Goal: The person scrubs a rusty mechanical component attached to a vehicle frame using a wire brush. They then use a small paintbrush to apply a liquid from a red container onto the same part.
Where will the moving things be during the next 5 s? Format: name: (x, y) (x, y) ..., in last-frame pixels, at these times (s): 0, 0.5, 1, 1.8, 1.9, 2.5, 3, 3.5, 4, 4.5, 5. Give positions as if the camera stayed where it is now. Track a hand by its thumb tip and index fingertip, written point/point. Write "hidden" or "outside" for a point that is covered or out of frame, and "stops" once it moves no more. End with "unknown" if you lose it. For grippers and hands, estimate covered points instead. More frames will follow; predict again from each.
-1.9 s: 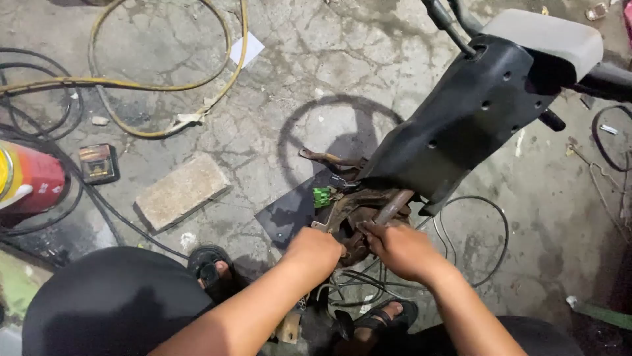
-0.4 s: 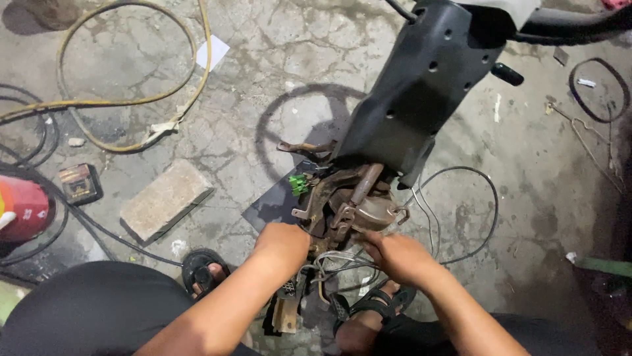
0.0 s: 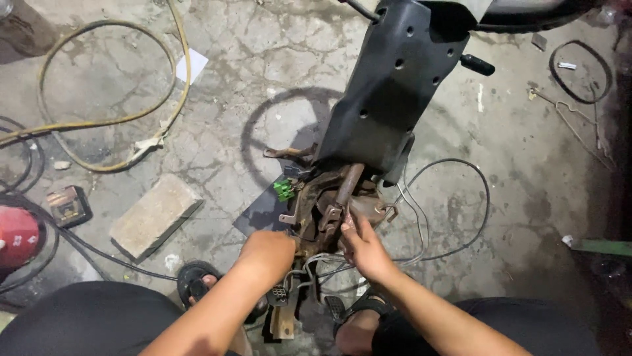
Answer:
brass-bristled wire brush: (298, 249) (304, 247) (304, 237) (306, 193) (309, 194) (317, 195) (319, 197) (325, 210) (346, 225) (349, 219) (345, 212)
small brush with gray bristles: (349, 218) (344, 193) (346, 178) (344, 193) (348, 175) (363, 188) (353, 197) (354, 206) (379, 207) (366, 186) (355, 188)
left hand: (278, 252)/(276, 262) (266, 252)/(277, 253) (262, 242)/(304, 235) (274, 214)/(298, 191) (277, 214)/(301, 192) (299, 215)/(311, 194) (285, 223)/(314, 195) (303, 225)/(316, 207) (323, 239)/(340, 221) (326, 240)/(348, 219) (322, 237)/(342, 210)
right hand: (346, 226)/(345, 212) (350, 212)/(343, 189) (353, 189)/(342, 177) (356, 208)/(335, 196) (361, 194)/(345, 176) (365, 193)/(361, 183) (351, 199)/(354, 192) (349, 217)/(352, 202) (389, 224)/(379, 204) (367, 202)/(362, 189) (362, 211)/(353, 192)

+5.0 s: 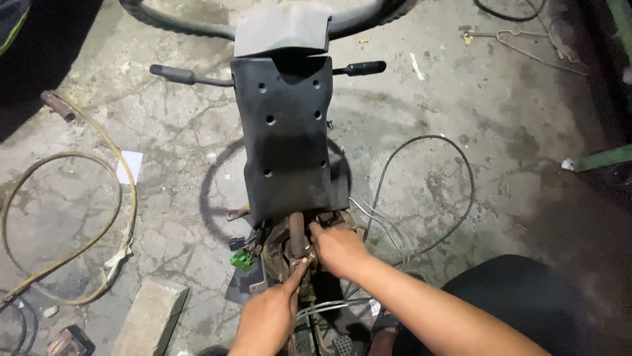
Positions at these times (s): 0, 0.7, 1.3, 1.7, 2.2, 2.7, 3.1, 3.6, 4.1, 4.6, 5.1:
small brush with gray bristles: (314, 226) (318, 225) (327, 222) (320, 229) (323, 221) (324, 219) (318, 224) (319, 224) (322, 222) (318, 229) (329, 219)
left hand: (291, 297)/(304, 260) (277, 310)/(307, 265) (275, 313)/(305, 264) (274, 314)/(305, 262) (276, 312)/(307, 265) (275, 310)/(306, 263) (274, 314)/(306, 264) stops
right hand: (328, 247)/(314, 230) (327, 240)/(320, 230) (344, 243)/(326, 222) (336, 250)/(317, 227) (337, 240)/(322, 227) (328, 227)/(326, 233) (323, 234)/(316, 227) (329, 233)/(316, 226) (333, 232)/(322, 233) (332, 246)/(319, 226) (333, 235)/(328, 220)

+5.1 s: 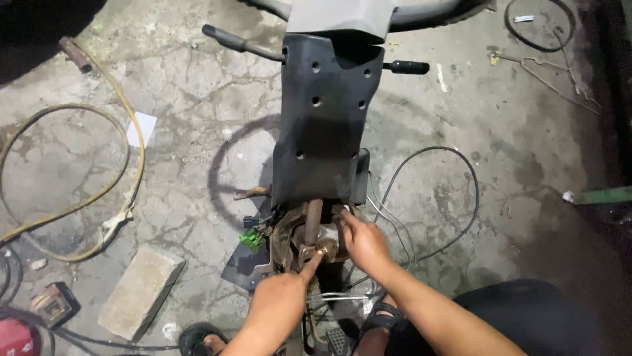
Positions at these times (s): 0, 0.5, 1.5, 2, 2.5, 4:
brass-bristled wire brush: (321, 252) (321, 253) (324, 249) (323, 267) (318, 281) (298, 243)
small brush with gray bristles: (343, 212) (346, 213) (335, 212) (354, 234) (329, 237) (342, 226)
left hand: (283, 298)/(318, 252) (282, 297)/(318, 255) (285, 292)/(322, 249) (288, 299)/(322, 265) (272, 328)/(313, 276) (281, 257)/(293, 240)
right hand: (346, 228)/(341, 212) (345, 227)/(349, 212) (333, 223)/(330, 214) (363, 257)/(346, 227) (334, 253)/(321, 238) (350, 237)/(342, 227)

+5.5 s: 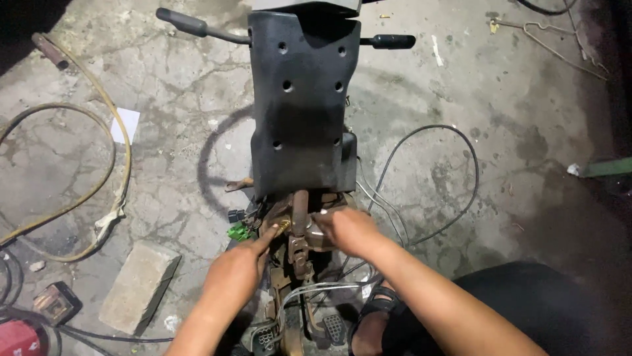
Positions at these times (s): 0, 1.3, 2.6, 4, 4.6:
brass-bristled wire brush: (281, 227) (269, 258) (243, 286) (215, 290) (225, 293)
small brush with gray bristles: (318, 217) (314, 224) (301, 250) (243, 267) (243, 263)
left hand: (254, 259)/(274, 229) (227, 291)/(270, 254) (223, 312)/(232, 302) (199, 319)/(206, 324) (208, 320)/(214, 329)
right hand: (327, 232)/(323, 234) (312, 234)/(317, 245) (315, 260)/(314, 252) (248, 270)/(251, 262) (251, 269)/(246, 259)

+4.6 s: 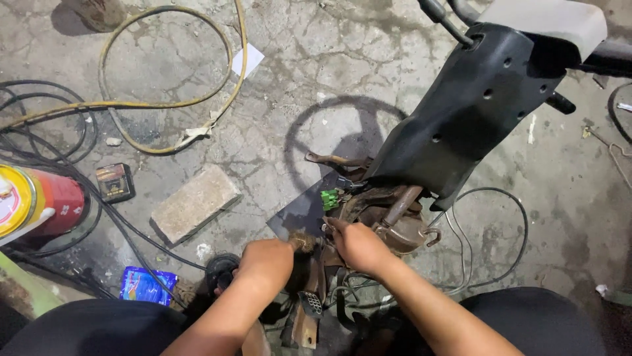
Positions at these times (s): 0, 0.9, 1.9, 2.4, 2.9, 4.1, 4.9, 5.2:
brass-bristled wire brush: (300, 242) (296, 243) (300, 244) (300, 246) (299, 245) (309, 287) (313, 296) (312, 289)
small brush with gray bristles: (328, 223) (318, 224) (320, 230) (319, 229) (323, 225) (354, 218) (325, 295) (325, 300)
left hand: (277, 258)/(277, 269) (275, 259)/(276, 269) (274, 263)/(276, 271) (275, 261)/(277, 270) (266, 269)/(280, 261) (280, 294)/(284, 298) (286, 290)/(288, 296) (282, 289)/(284, 290)
right hand: (337, 232)/(328, 222) (334, 240)/(315, 225) (332, 243)/(317, 231) (326, 241)/(316, 233) (328, 230)/(323, 221) (353, 224)/(350, 212) (330, 311)/(322, 292) (329, 308)/(322, 297)

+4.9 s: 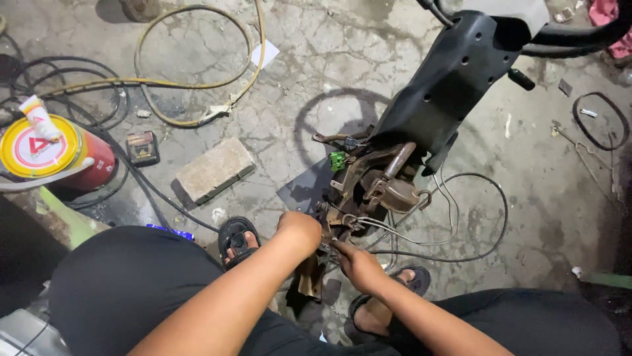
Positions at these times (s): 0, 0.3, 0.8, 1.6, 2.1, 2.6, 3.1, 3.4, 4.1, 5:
brass-bristled wire brush: (323, 243) (322, 238) (322, 234) (322, 235) (320, 247) (315, 250) (316, 247) (317, 246) (319, 249) (317, 231)
left hand: (300, 237)/(301, 244) (297, 236)/(298, 239) (292, 245)/(294, 249) (300, 248)/(294, 250) (298, 255)/(299, 255) (294, 265)/(296, 263) (295, 263)/(295, 266) (297, 256)/(296, 260) (297, 262)/(299, 263) (289, 236)/(290, 240)
right hand: (338, 257)/(330, 244) (337, 254)/(330, 249) (346, 256)/(325, 246) (338, 260)/(329, 249) (345, 262)/(324, 245) (332, 263)/(317, 242) (329, 246)/(323, 241) (327, 241)/(326, 239) (336, 258)/(325, 244) (339, 250)/(331, 239)

